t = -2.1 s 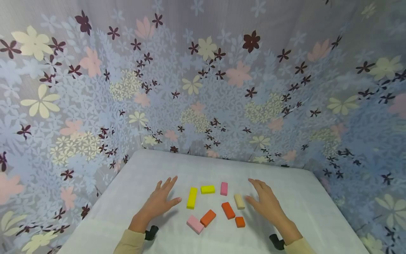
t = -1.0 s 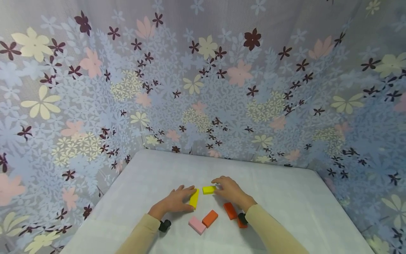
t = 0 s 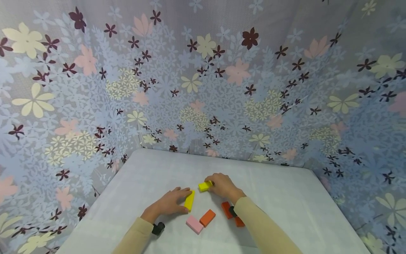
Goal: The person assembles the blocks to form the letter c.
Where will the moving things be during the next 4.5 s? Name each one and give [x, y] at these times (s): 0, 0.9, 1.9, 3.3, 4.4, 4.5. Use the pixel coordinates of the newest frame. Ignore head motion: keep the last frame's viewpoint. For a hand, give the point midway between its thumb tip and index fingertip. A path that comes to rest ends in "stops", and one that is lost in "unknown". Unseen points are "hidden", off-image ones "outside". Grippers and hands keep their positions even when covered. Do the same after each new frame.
short yellow block: [205, 186] [199, 185] stops
right hand: [211, 185] [204, 185] [200, 187] [208, 178] [228, 184] [229, 185]

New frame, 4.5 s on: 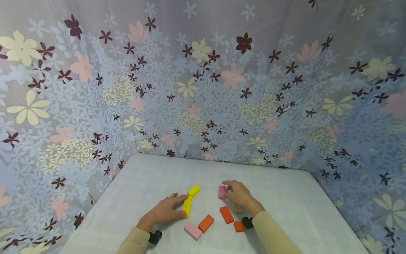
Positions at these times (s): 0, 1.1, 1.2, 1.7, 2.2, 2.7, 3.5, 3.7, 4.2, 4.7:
dark pink block: [222, 192] [222, 192] [222, 192] [222, 192] [220, 191] [219, 187] [212, 182] [210, 182] [205, 182] [204, 183]
right hand: [227, 188] [226, 189] [226, 189] [226, 188] [224, 186] [223, 183] [216, 179] [214, 178] [210, 178] [210, 180]

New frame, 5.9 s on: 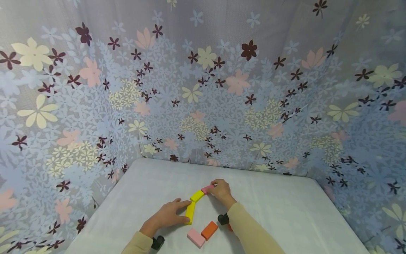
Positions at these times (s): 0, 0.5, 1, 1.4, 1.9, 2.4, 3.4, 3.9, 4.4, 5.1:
beige wooden block: [241, 213] [241, 213] [241, 213] [241, 213] [241, 213] [242, 212] [241, 210] [239, 202] [233, 193] [227, 186]
right hand: [214, 186] [222, 182] [234, 190] [239, 201] [243, 206] [244, 210] [243, 206] [240, 198] [235, 190] [230, 183]

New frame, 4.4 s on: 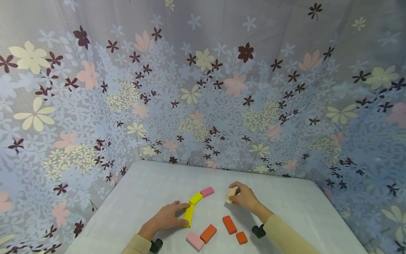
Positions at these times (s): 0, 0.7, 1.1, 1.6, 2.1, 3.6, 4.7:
beige wooden block: [232, 195] [226, 188] [223, 188] [220, 188] stops
right hand: [233, 192] [228, 185] [227, 185] [226, 184] [225, 186] [224, 183] [205, 218]

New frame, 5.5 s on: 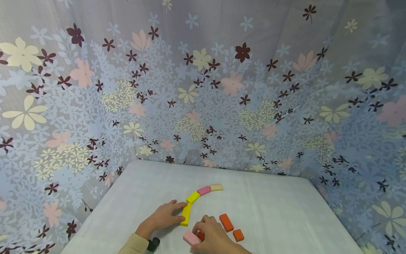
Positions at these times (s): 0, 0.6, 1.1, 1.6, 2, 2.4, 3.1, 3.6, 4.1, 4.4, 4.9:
orange rectangular block: [201, 235] [201, 235] [201, 235] [201, 235] [201, 235] [201, 235] [201, 235] [201, 235] [201, 235] [201, 235] [209, 234]
right hand: [196, 239] [199, 241] [200, 239] [199, 237] [196, 237] [194, 235] [193, 235] [194, 231] [201, 225] [206, 224] [210, 231]

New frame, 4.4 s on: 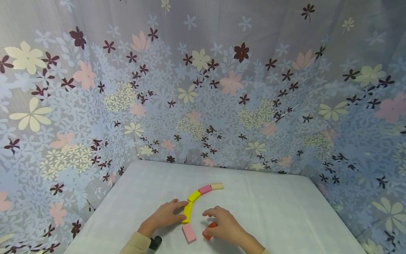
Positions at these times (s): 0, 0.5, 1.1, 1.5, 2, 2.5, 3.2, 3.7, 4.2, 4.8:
orange rectangular block: [210, 231] [211, 231] [210, 232] [210, 233] [212, 236] [213, 235] [211, 235] [209, 238] [206, 242] [203, 245]
right hand: [208, 222] [211, 228] [212, 233] [212, 234] [214, 236] [214, 236] [212, 236] [210, 239] [207, 242] [204, 245]

